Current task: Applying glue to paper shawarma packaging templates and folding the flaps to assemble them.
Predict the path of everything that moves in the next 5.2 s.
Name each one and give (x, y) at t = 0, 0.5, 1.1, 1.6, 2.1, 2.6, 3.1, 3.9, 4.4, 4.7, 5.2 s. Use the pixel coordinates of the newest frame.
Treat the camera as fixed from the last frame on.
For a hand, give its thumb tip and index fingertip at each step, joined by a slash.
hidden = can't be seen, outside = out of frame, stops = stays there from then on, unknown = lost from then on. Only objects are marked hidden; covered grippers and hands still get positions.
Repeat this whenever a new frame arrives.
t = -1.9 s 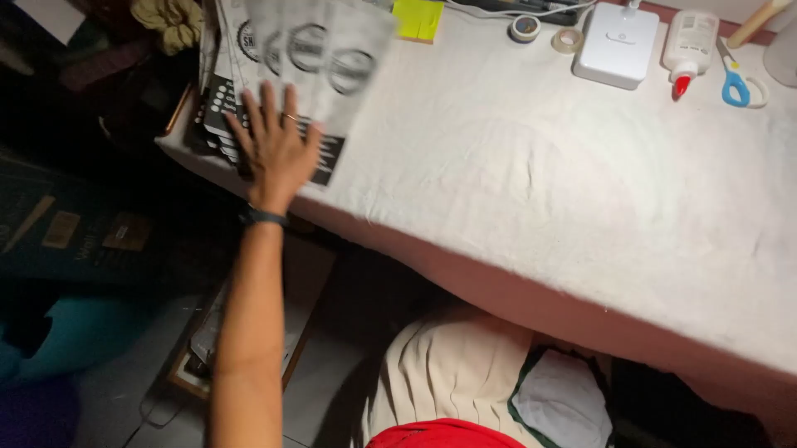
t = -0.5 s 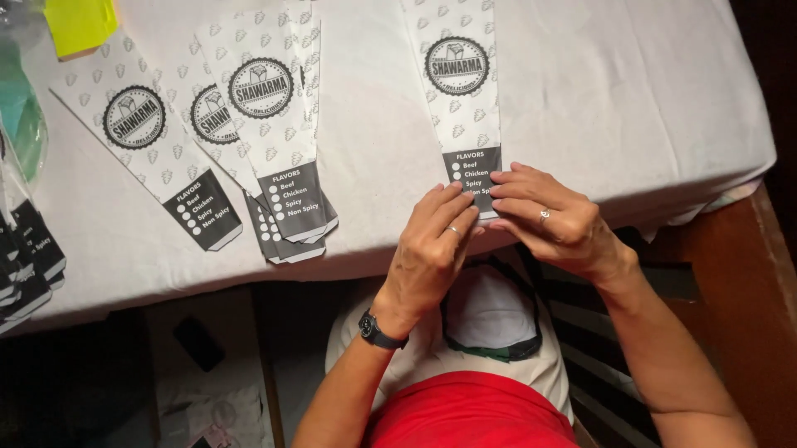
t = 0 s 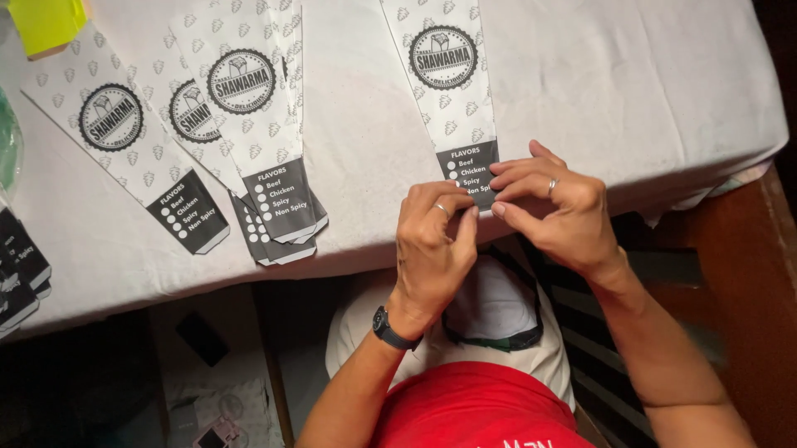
shawarma paper sleeve: (448, 87) (446, 90) (443, 91) (469, 81) (656, 30) (677, 20) stops
shawarma paper sleeve: (252, 109) (252, 109) (252, 109) (252, 109) (275, 112) (372, 100) (371, 98) (385, 102) (421, 76) (421, 79) (428, 84)
left hand: (474, 206)/(470, 205) (465, 213)/(474, 204) (487, 208)/(488, 191) (473, 213)/(485, 182) (359, 194)/(354, 140) (459, 169)/(454, 124) (432, 140)/(427, 100) (440, 141)/(441, 141) (465, 124)/(477, 114) (465, 215)/(466, 212) (456, 207)/(459, 209)
right hand: (491, 203)/(499, 201) (488, 200)/(483, 189) (507, 195)/(483, 188) (519, 187)/(507, 181) (691, 138)/(677, 132) unknown

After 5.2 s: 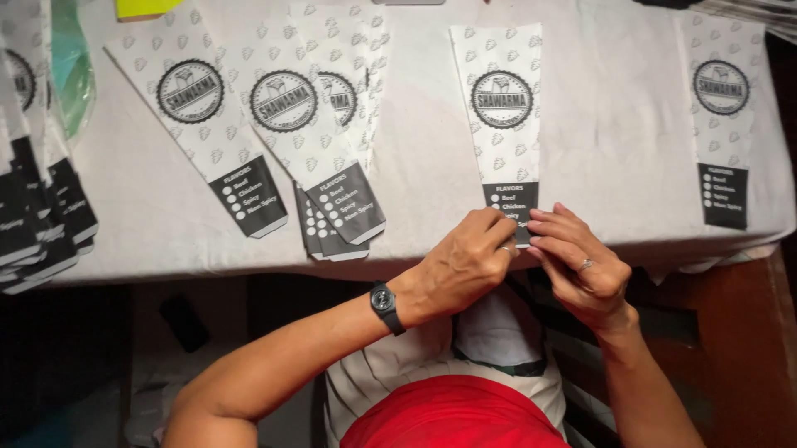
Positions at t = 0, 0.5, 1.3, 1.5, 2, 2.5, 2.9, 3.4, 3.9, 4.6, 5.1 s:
shawarma paper sleeve: (722, 113) (722, 113) (722, 113) (722, 113) (737, 116) (742, 119) stops
shawarma paper sleeve: (504, 127) (502, 128) (505, 127) (508, 122) (660, 110) (683, 114) stops
shawarma paper sleeve: (301, 126) (301, 126) (301, 126) (301, 126) (301, 126) (301, 126) (301, 126) (308, 130) (455, 134) (536, 127) (549, 126)
shawarma paper sleeve: (346, 122) (346, 122) (346, 122) (346, 122) (346, 122) (346, 122) (346, 122) (346, 122) (346, 122) (384, 135) (392, 135)
left hand: (506, 242)/(507, 244) (495, 236)/(503, 242) (500, 236)/(510, 223) (511, 234)/(522, 207) (654, 209)/(675, 186) (678, 221)/(688, 205) (532, 157)/(537, 167) (441, 119)/(446, 137) (514, 134)/(508, 161) (433, 189)/(452, 145) (553, 248)/(553, 235)
right hand: (524, 246)/(528, 243) (524, 237)/(531, 238) (536, 240)/(538, 229) (646, 219)/(648, 207) (746, 214)/(752, 197) (770, 221)/(776, 206) (567, 215)/(565, 212) (381, 268)/(375, 239) (502, 264)/(493, 240) (554, 249)/(557, 226) (569, 247)/(571, 240)

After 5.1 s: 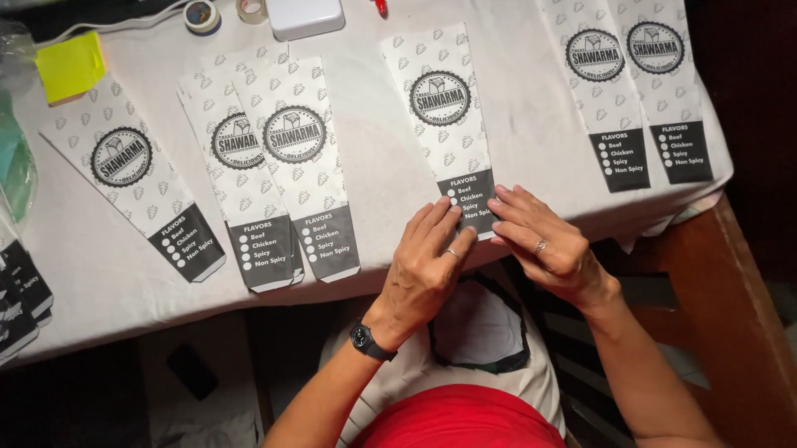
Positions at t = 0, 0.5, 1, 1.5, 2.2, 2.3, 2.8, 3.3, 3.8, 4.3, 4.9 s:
shawarma paper sleeve: (448, 123) (449, 126) (490, 111) (555, 95) stops
shawarma paper sleeve: (305, 161) (305, 161) (305, 161) (305, 161) (395, 133) (397, 133) (401, 141) (404, 139) (474, 116) (492, 113) (482, 114)
shawarma paper sleeve: (244, 167) (244, 167) (244, 167) (244, 167) (244, 167) (244, 167) (244, 167) (244, 167) (244, 167) (244, 167) (395, 140)
left hand: (477, 239)/(473, 227) (468, 229)/(465, 223) (511, 222)/(517, 194) (569, 206)/(582, 172) (424, 216)/(424, 165) (426, 207)/(425, 170) (435, 254)/(428, 242) (418, 242)/(422, 230) (492, 226)/(498, 196) (494, 222)/(496, 182) (425, 220)/(419, 172)
right hand: (488, 236)/(488, 229) (493, 221)/(500, 219) (622, 184)/(623, 170) (626, 188)/(628, 176) (462, 245)/(458, 231) (440, 254)/(435, 237) (442, 249)/(444, 242) (454, 235)/(453, 232) (569, 201)/(572, 187) (578, 203)/(579, 191) (465, 237)/(460, 224)

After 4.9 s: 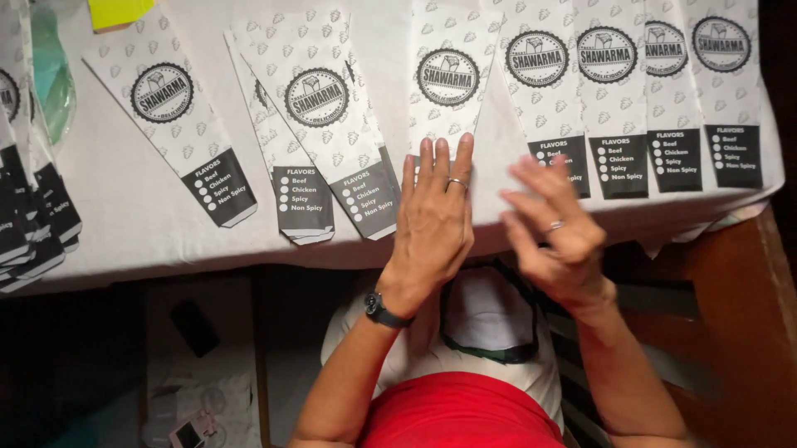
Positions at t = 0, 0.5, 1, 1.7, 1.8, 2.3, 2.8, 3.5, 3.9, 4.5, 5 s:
shawarma paper sleeve: (543, 85) (543, 85) (543, 85) (543, 85) (548, 84) (561, 88) stops
shawarma paper sleeve: (445, 106) (457, 98) (445, 105) (447, 103) (456, 101) (502, 94) (494, 94) (494, 94) (494, 94) (495, 95) (503, 94)
shawarma paper sleeve: (333, 123) (333, 123) (333, 123) (333, 123) (333, 123) (333, 123) (364, 110) (423, 103) (423, 103) (427, 104) (441, 101)
left hand: (464, 192)/(467, 139) (431, 233)/(427, 193) (465, 225)/(460, 213) (456, 216)/(461, 188) (468, 215)/(473, 187) (502, 208)/(512, 180) (398, 223)/(405, 162) (438, 234)/(432, 215) (435, 215)/(428, 212) (427, 218)/(445, 199) (426, 214)/(440, 187)
right hand: (507, 211)/(505, 196) (465, 234)/(465, 211) (471, 221)/(474, 217) (534, 194)/(526, 184) (557, 191)/(556, 175) (561, 199)/(572, 185) (494, 207)/(497, 192) (445, 226)/(446, 216) (450, 211)/(456, 212) (500, 203)/(498, 189) (508, 205)/(507, 188)

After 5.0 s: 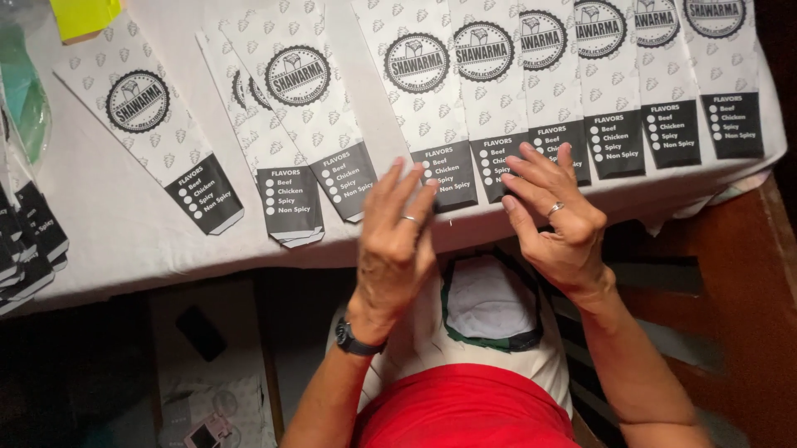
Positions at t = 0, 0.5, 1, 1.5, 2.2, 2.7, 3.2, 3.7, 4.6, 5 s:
shawarma paper sleeve: (313, 101) (364, 95) (360, 98) (362, 104) (364, 104) stops
shawarma paper sleeve: hidden (281, 110) (281, 110) (281, 110) (275, 114) (159, 139) (307, 116) (304, 114) (301, 119) (294, 120)
shawarma paper sleeve: (156, 124) (156, 124) (156, 124) (156, 124) (156, 124) (85, 140) (70, 165) stops
left hand: (418, 209)/(430, 181) (389, 206)/(399, 172) (400, 229)/(391, 207) (396, 217)/(390, 212) (312, 188)/(268, 151) (169, 199)/(172, 198) (336, 198)/(336, 170) (335, 210)/(331, 193) (331, 226)/(326, 226) (208, 214)/(179, 192)
right hand: (500, 194)/(499, 177) (455, 204)/(450, 188) (399, 225)/(400, 208) (404, 212)/(411, 212) (413, 214)/(402, 210) (414, 213)/(402, 212) (414, 215)/(398, 209) (405, 218)/(386, 209) (351, 223)/(354, 226) (357, 221)/(344, 223)

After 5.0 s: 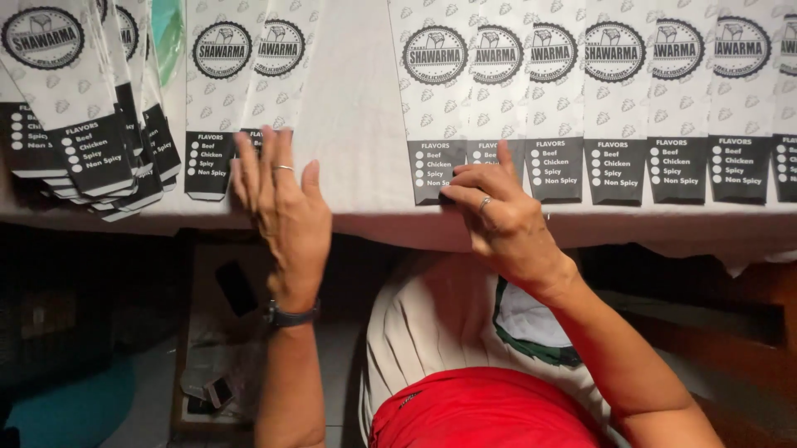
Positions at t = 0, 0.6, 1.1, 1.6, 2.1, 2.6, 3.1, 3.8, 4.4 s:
shawarma paper sleeve: (274, 77) (365, 86) (369, 81) (362, 77) (335, 59) (365, 68) (359, 80) (378, 85) (376, 89)
shawarma paper sleeve: hidden hidden hidden hidden hidden (307, 77) (286, 86) stops
left hand: (317, 161)/(297, 135) (372, 169)/(345, 137) (366, 147)/(340, 126) (327, 128)/(336, 125) (336, 123)/(335, 123) (346, 122)/(337, 132) (280, 117)/(245, 92) (390, 180)/(386, 148) (378, 216)/(376, 203)
right hand: (458, 195)/(446, 194) (458, 201)/(437, 189) (437, 204)/(406, 185) (381, 222)/(365, 189) (394, 154)/(392, 131) (380, 115)/(408, 104) (378, 123)/(406, 78) (432, 202)/(431, 183) (392, 213)/(397, 205)

